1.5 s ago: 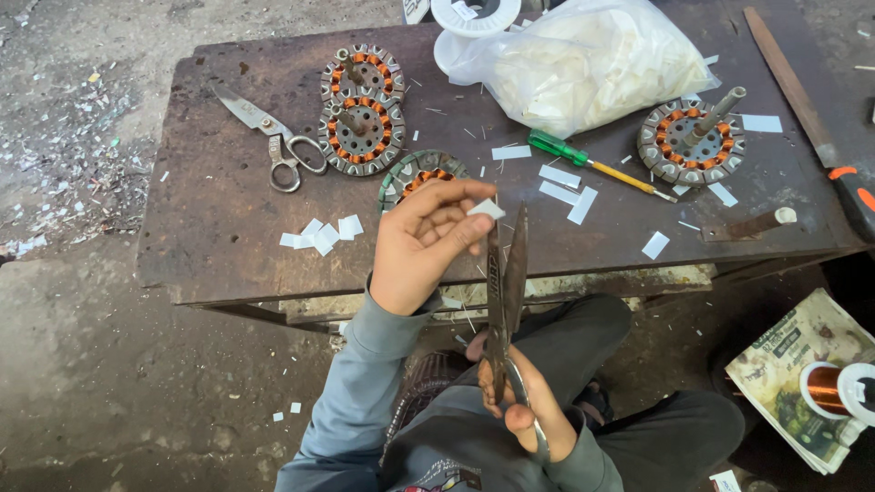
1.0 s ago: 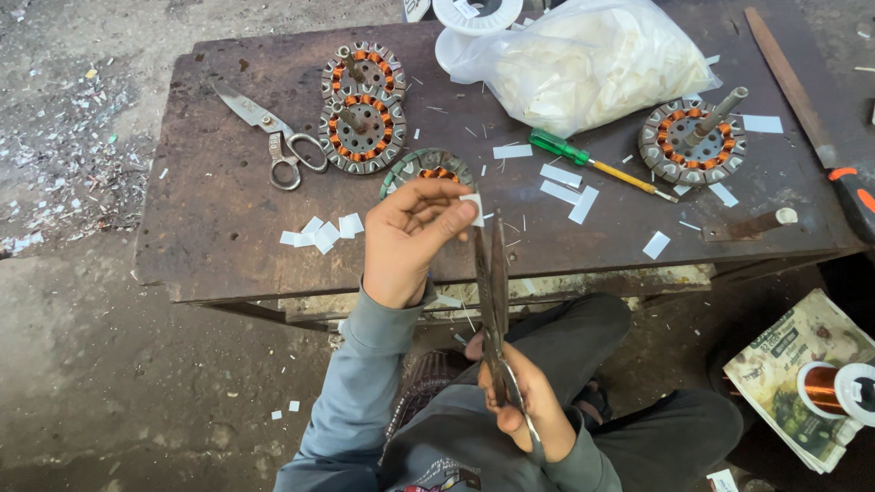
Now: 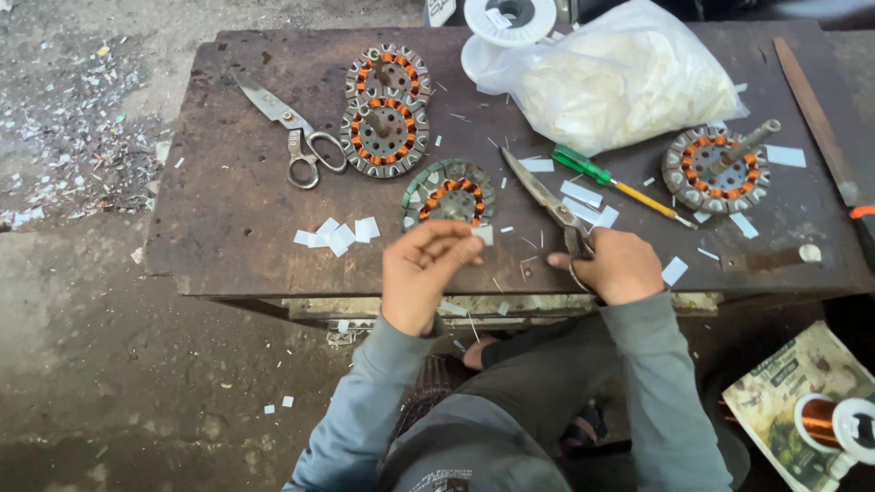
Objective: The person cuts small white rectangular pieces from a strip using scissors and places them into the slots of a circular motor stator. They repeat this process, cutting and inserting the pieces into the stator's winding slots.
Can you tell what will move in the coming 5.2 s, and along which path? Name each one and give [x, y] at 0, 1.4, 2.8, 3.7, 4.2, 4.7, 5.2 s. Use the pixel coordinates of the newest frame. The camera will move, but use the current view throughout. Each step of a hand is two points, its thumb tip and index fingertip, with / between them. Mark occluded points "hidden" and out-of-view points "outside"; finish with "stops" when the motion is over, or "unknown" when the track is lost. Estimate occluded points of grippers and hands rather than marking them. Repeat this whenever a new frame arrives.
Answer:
large steel scissors: [563, 219] [557, 203] [557, 203] [551, 210] [552, 254] [545, 304] [541, 312]
small white insulation piece: [483, 235] [489, 235] [464, 162] hidden hidden hidden hidden
small white insulation piece: hidden hidden hidden hidden hidden [473, 220] [532, 231]
left hand: [472, 247]/[469, 227] [481, 232]/[469, 225] [461, 172]/[445, 150] [364, 223]/[361, 205] [383, 236]/[382, 208] [473, 229]/[473, 209] [534, 241]/[534, 220]
right hand: [548, 259]/[597, 262] [491, 247]/[492, 224] [474, 167]/[471, 149] [562, 270]/[579, 244] [535, 316]/[568, 299] [523, 353]/[521, 352] [520, 381]/[528, 333]

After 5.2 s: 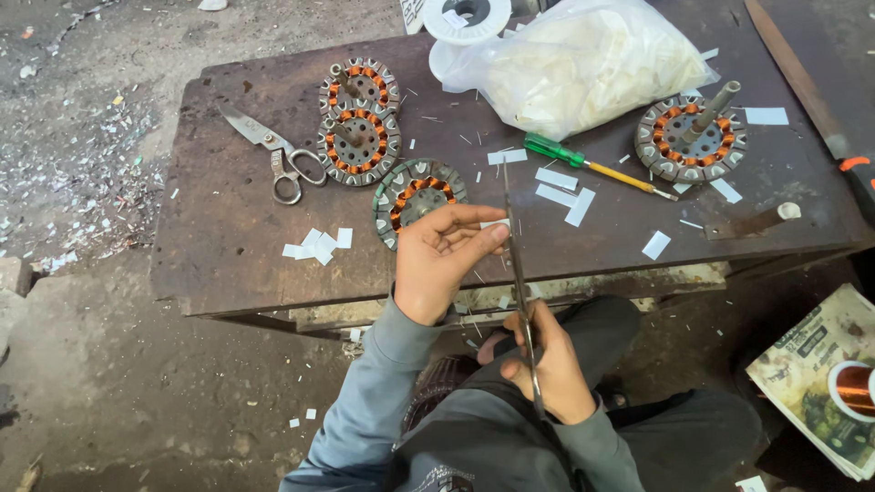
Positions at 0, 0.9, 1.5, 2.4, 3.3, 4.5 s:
large steel scissors: [522, 303] [576, 259] [661, 232] [487, 335] [481, 328] [494, 322]
small white insulation piece: [495, 225] [509, 245] [549, 268] [426, 180] [406, 185] [441, 194]
left hand: [496, 235]/[497, 214] [497, 251]/[503, 229] [532, 274]/[535, 260] [428, 194]/[426, 167] [405, 188]/[396, 162] [426, 194]/[422, 175]
right hand: [500, 371]/[513, 326] [524, 302]/[536, 281] [558, 285]/[594, 259] [528, 411]/[474, 362] [503, 399]/[474, 370] [488, 375]/[488, 368]

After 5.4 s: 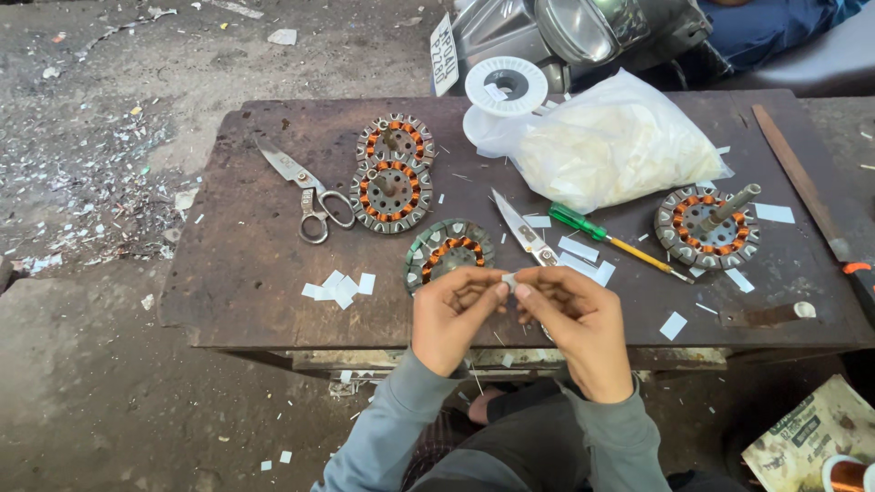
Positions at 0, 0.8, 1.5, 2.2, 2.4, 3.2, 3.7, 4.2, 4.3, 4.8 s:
large steel scissors: [541, 253] [541, 253] [541, 253] [541, 253] [541, 253] [541, 253] [541, 253] [547, 260] [550, 264] [557, 302]
small white insulation piece: [509, 282] [513, 304] [475, 258] [469, 229] [462, 223] [456, 226] [456, 226] hidden hidden hidden
small white insulation piece: [366, 284] [366, 284] [366, 284] [366, 284] [366, 284] [366, 284] [366, 284] [366, 284] [371, 283] [390, 309]
left hand: [500, 292]/[505, 277] [505, 309]/[497, 308] [450, 247]/[447, 238] [463, 244]/[450, 215] [460, 243]/[445, 216] [450, 231]/[434, 223] [450, 227]/[438, 218] [369, 272]/[364, 260] [379, 287]/[368, 274] [390, 344]/[390, 312]
right hand: [524, 293]/[522, 278] [520, 302]/[516, 290] [477, 270]/[484, 255] [476, 226]/[478, 220] [467, 218]/[472, 216] [462, 229]/[466, 216] [463, 230]/[468, 214] [560, 317]/[571, 292] [563, 327]/[575, 303] [546, 356]/[576, 345]

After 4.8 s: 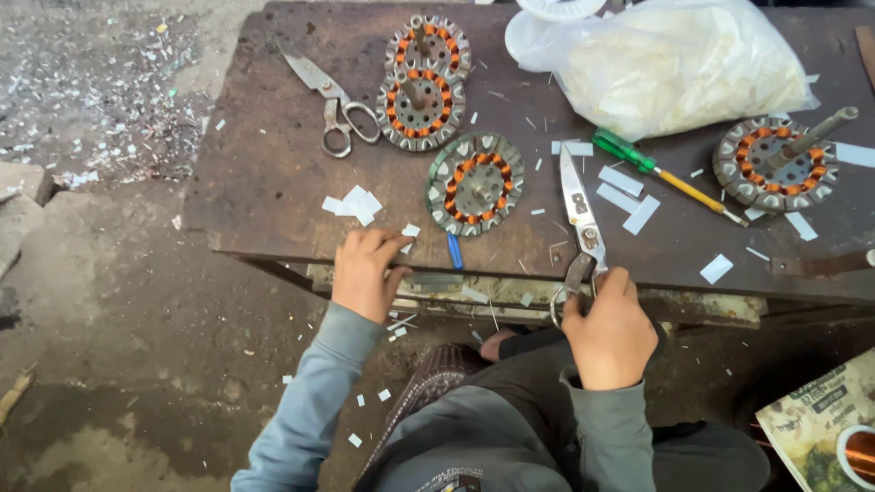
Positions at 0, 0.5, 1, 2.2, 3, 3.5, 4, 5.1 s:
large steel scissors: [588, 238] [567, 309] [540, 328] [514, 326] [513, 325] [514, 323] [633, 203] [605, 201]
small white insulation piece: [406, 247] [407, 255] [398, 231] [510, 282] [506, 281] [503, 280] [531, 286] [539, 287]
small white insulation piece: [410, 232] [424, 217] stops
left hand: [408, 271]/[410, 238] [398, 264]/[393, 260] [393, 234]/[385, 226] [513, 287]/[512, 272] [511, 286]/[511, 273] [506, 290]/[505, 276] [522, 295]/[524, 279] [532, 290]/[518, 286]
right hand: [571, 295]/[604, 285] [522, 329]/[534, 341] [515, 351]/[510, 357] [484, 355]/[504, 361] [487, 351]/[506, 358] [487, 339]/[505, 355] [618, 255]/[650, 245] [547, 286]/[547, 276]

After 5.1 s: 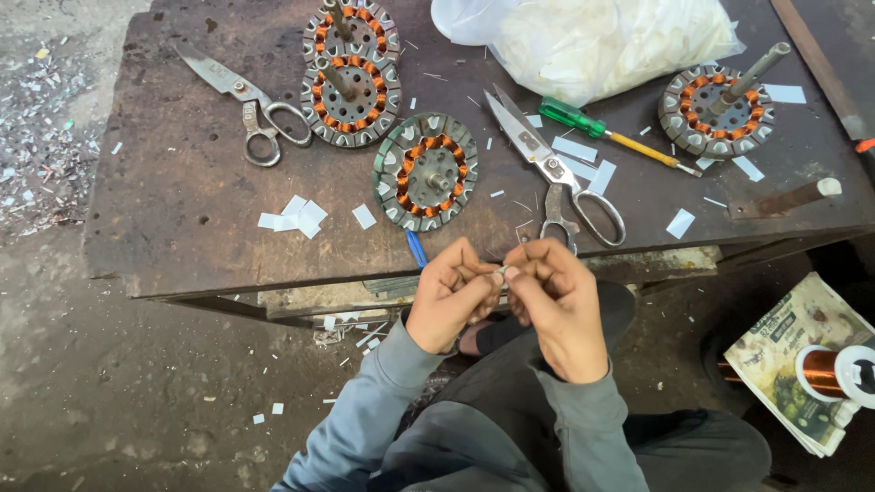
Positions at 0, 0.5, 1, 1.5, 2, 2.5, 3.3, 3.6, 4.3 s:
small white insulation piece: [502, 273] [483, 290] [514, 246] [455, 135] [411, 137] [408, 138] [404, 131] [402, 136] [451, 195]
left hand: [494, 278]/[479, 276] [470, 285]/[454, 276] [456, 143]/[436, 91] [430, 150]/[412, 122] [423, 163]/[408, 136] [415, 155]/[401, 136] [409, 149]/[394, 135] [408, 154]/[396, 134] [408, 205]/[378, 166]
right hand: [509, 270]/[507, 260] [481, 306]/[492, 273] [516, 261]/[524, 240] [453, 139]/[464, 133] [415, 137]/[421, 131] [417, 140]/[430, 120] [446, 110]/[431, 122] [395, 148]/[406, 113] [469, 190]/[474, 170]

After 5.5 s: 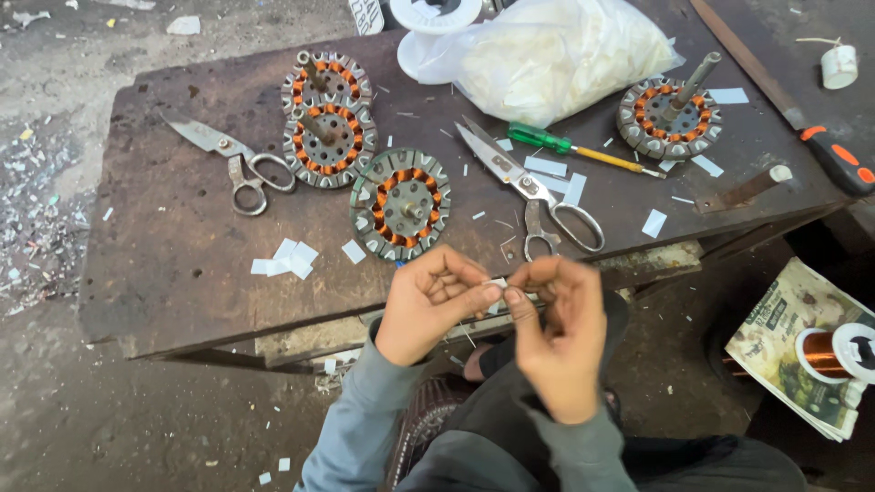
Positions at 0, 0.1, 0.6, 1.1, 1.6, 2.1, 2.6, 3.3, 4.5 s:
large steel scissors: [529, 184] [529, 184] [538, 211] [544, 329] [511, 359] [506, 363] [524, 360] [533, 368] [509, 369]
small white insulation piece: [498, 284] [495, 274] [483, 250] [496, 252] [494, 242] [499, 242] [522, 260] [541, 277] [498, 248]
left hand: [487, 293]/[476, 280] [483, 291]/[469, 277] [484, 262]/[476, 237] [485, 246]/[487, 229] [493, 253]/[493, 221] [500, 250]/[502, 220] [519, 274]/[521, 242] [531, 291]/[533, 255] [486, 252]/[477, 235]
right hand: [509, 294]/[537, 265] [536, 256]/[557, 229] [544, 286]/[558, 237] [551, 362]/[522, 356] [539, 460]/[492, 387] [508, 437]/[499, 427] [512, 447]/[507, 418] [532, 462]/[510, 417] [507, 447]/[494, 410]

